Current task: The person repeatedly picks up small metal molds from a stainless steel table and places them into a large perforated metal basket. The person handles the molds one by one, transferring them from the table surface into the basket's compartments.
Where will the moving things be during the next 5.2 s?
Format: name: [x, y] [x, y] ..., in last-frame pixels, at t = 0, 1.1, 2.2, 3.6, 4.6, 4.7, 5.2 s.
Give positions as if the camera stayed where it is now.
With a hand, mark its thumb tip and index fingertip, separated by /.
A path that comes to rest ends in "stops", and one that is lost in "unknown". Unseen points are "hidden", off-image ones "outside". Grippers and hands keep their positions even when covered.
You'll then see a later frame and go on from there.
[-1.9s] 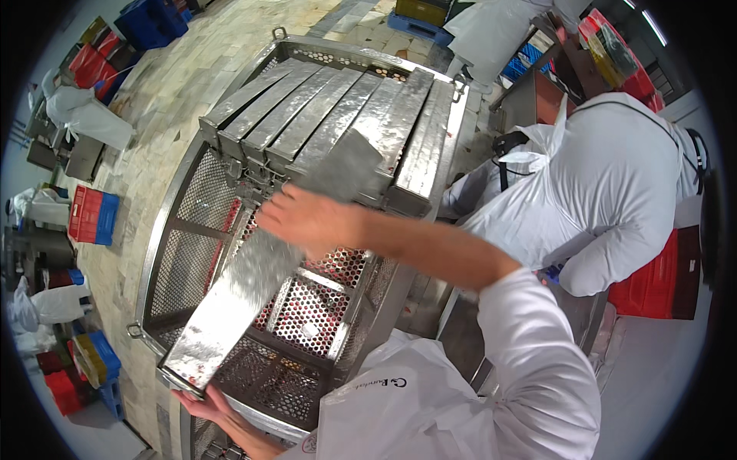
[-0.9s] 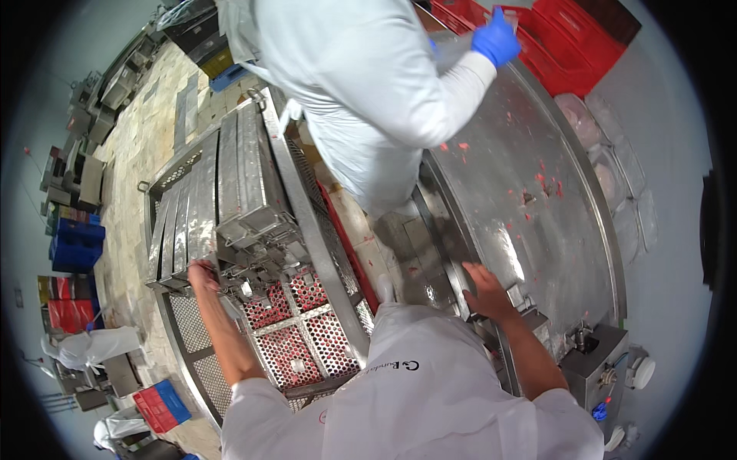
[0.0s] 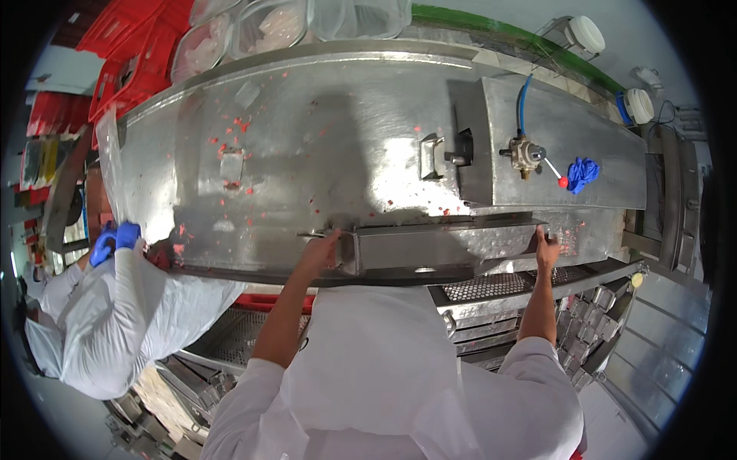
long steel mold: [443, 247] [317, 167] [322, 158] [322, 158] [322, 158] [322, 158] [312, 162]
long steel mold: hidden hidden hidden [557, 406] [326, 251] [374, 238] [431, 236]
left hand: [335, 231]/[333, 251] [261, 174]/[234, 156] [491, 63]/[474, 45] [548, 425]/[576, 408] [245, 179]/[258, 193] [265, 183]/[268, 200] [208, 171]/[192, 173]
right hand: [541, 228]/[551, 234] [448, 139]/[473, 128] [410, 340]/[411, 338] unknown

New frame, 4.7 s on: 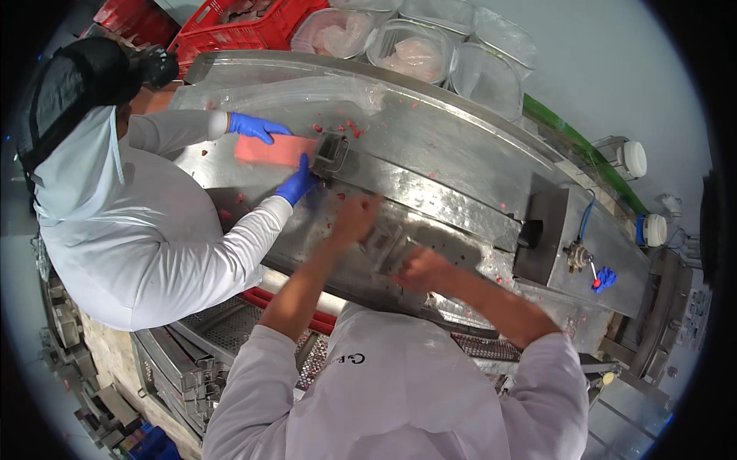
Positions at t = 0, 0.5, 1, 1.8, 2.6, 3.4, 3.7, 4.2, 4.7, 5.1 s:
long steel mold: [424, 193] [414, 196] [412, 193] [300, 356] [216, 439] hidden hidden hidden hidden hidden
long steel mold: [466, 285] [503, 297] [502, 304] hidden hidden [489, 335] [484, 314] [455, 266] [426, 196] [434, 213]
left hand: [380, 198]/[368, 213] [317, 156]/[300, 149] [300, 139]/[287, 146] [246, 410]/[247, 403] outside [218, 381]/[216, 376] [422, 282]/[415, 292] [420, 201]/[407, 211] [370, 171]/[342, 145] [400, 215]/[395, 190]
right hand: [395, 279]/[413, 279] [426, 284]/[432, 285] [480, 219]/[481, 219] [344, 345]/[312, 324] [210, 415]/[203, 426] [435, 324]/[437, 312] [544, 321]/[558, 323] [515, 323]/[517, 328] [520, 223]/[523, 226] [572, 244]/[588, 246]

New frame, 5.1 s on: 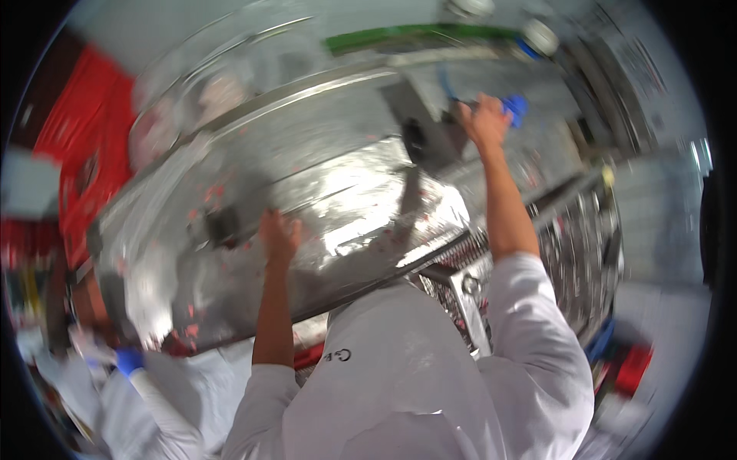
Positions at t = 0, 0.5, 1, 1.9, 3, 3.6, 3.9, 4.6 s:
long steel mold: [322, 193] [304, 182] [304, 182] [304, 182] [304, 182] [304, 182] [304, 182] [293, 196]
long steel mold: hidden [495, 274] [495, 274] [520, 292] [458, 191] [437, 209] [432, 221] [426, 226]
valve lever with red knob: [489, 113] [467, 106] [431, 78] hidden [491, 115] stops
left hand: [296, 220]/[276, 206] [466, 99]/[442, 87] [433, 73]/[414, 58] [496, 95]/[483, 85] [430, 175]/[449, 188] [341, 223]/[347, 235] [291, 251]/[282, 260] [211, 230]/[188, 233]
right hand: [450, 110]/[467, 98] [500, 233]/[514, 224] [432, 310]/[430, 310] [547, 294]/[540, 304] [469, 243]/[479, 235] [382, 252]/[388, 247] [350, 262]/[356, 257] [337, 198]/[325, 161]

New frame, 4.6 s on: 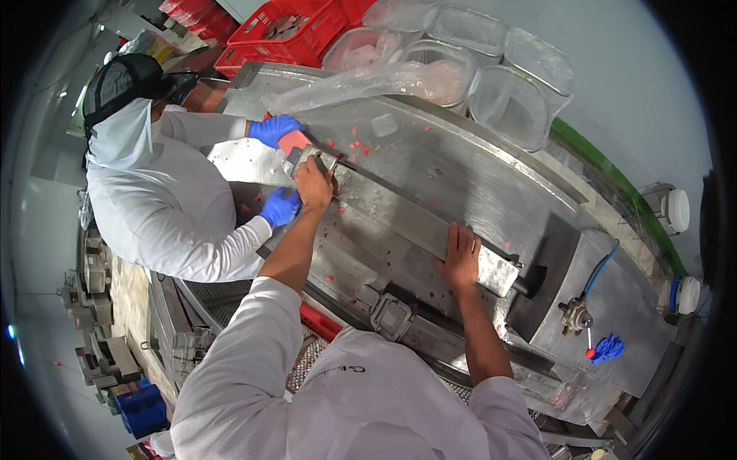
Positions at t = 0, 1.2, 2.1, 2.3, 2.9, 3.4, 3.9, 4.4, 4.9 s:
long steel mold: [409, 219] [375, 198] [215, 414] [208, 420] [166, 361] hidden hidden hidden hidden
long steel mold: [466, 345] [466, 345] hidden hidden hidden [466, 354] [467, 347] [457, 293] [439, 224]
left hand: [328, 172]/[310, 156] [294, 155]/[297, 159] outside outside [176, 392]/[177, 389] [226, 337]/[227, 330] [391, 290]/[392, 305] [414, 216]/[408, 230] [376, 183]/[357, 169]
right hand: [435, 257]/[456, 224] [441, 259]/[462, 218] [202, 414]/[191, 421] [194, 406]/[188, 412] [249, 329]/[234, 321] [363, 343]/[363, 329] [543, 380]/[558, 389] [528, 369]/[524, 380] [535, 283]/[540, 293]

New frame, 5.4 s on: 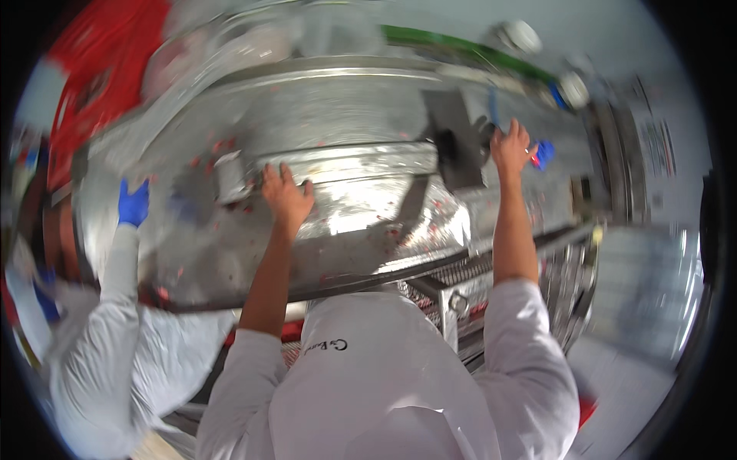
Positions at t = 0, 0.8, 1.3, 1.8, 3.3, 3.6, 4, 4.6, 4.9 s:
long steel mold: hidden [473, 281] [428, 283] [508, 305] [461, 236] [475, 223] [471, 218] [443, 217] [448, 230]
valve lever with red knob: [525, 153] [511, 138] [516, 138] hidden [530, 156] stops
left hand: [309, 182]/[282, 163] [494, 123]/[482, 99] [513, 112]/[505, 89] [530, 145]/[529, 126] [416, 223]/[429, 238] [418, 226]/[426, 235] [412, 216]/[414, 225] [317, 208]/[308, 216] [264, 184]/[248, 173]
right hand: [493, 132]/[505, 124] [438, 323]/[437, 325] [394, 291]/[392, 290] [493, 317]/[486, 325] [424, 280]/[426, 274] [429, 274]/[432, 270] [424, 261]/[429, 259] [369, 269]/[369, 263] [357, 188]/[350, 155]

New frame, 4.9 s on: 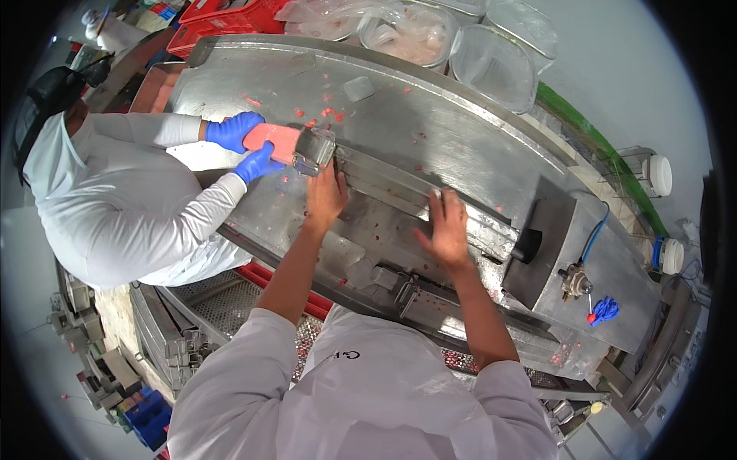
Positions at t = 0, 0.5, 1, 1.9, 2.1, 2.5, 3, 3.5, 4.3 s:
long steel mold: [409, 193] [382, 182] [331, 219] [200, 429] [197, 421] [163, 372] hidden hidden hidden
long steel mold: [478, 331] [478, 331] [478, 331] hidden hidden hidden [442, 378] [469, 321] [423, 201]
left hand: [342, 173]/[333, 155] [292, 126]/[293, 129] [212, 266]/[223, 267] outside [210, 458]/outside [173, 402]/[175, 400] [237, 338]/[232, 332] [411, 264]/[396, 273] [342, 145]/[331, 140]
right hand: [421, 230]/[433, 197] [441, 227]/[457, 199] [429, 247]/[426, 206] [182, 413]/[178, 423] [190, 404]/[181, 413] [228, 329]/[215, 330] [370, 329]/[364, 315] [543, 341]/[551, 349] [528, 234]/[527, 240]

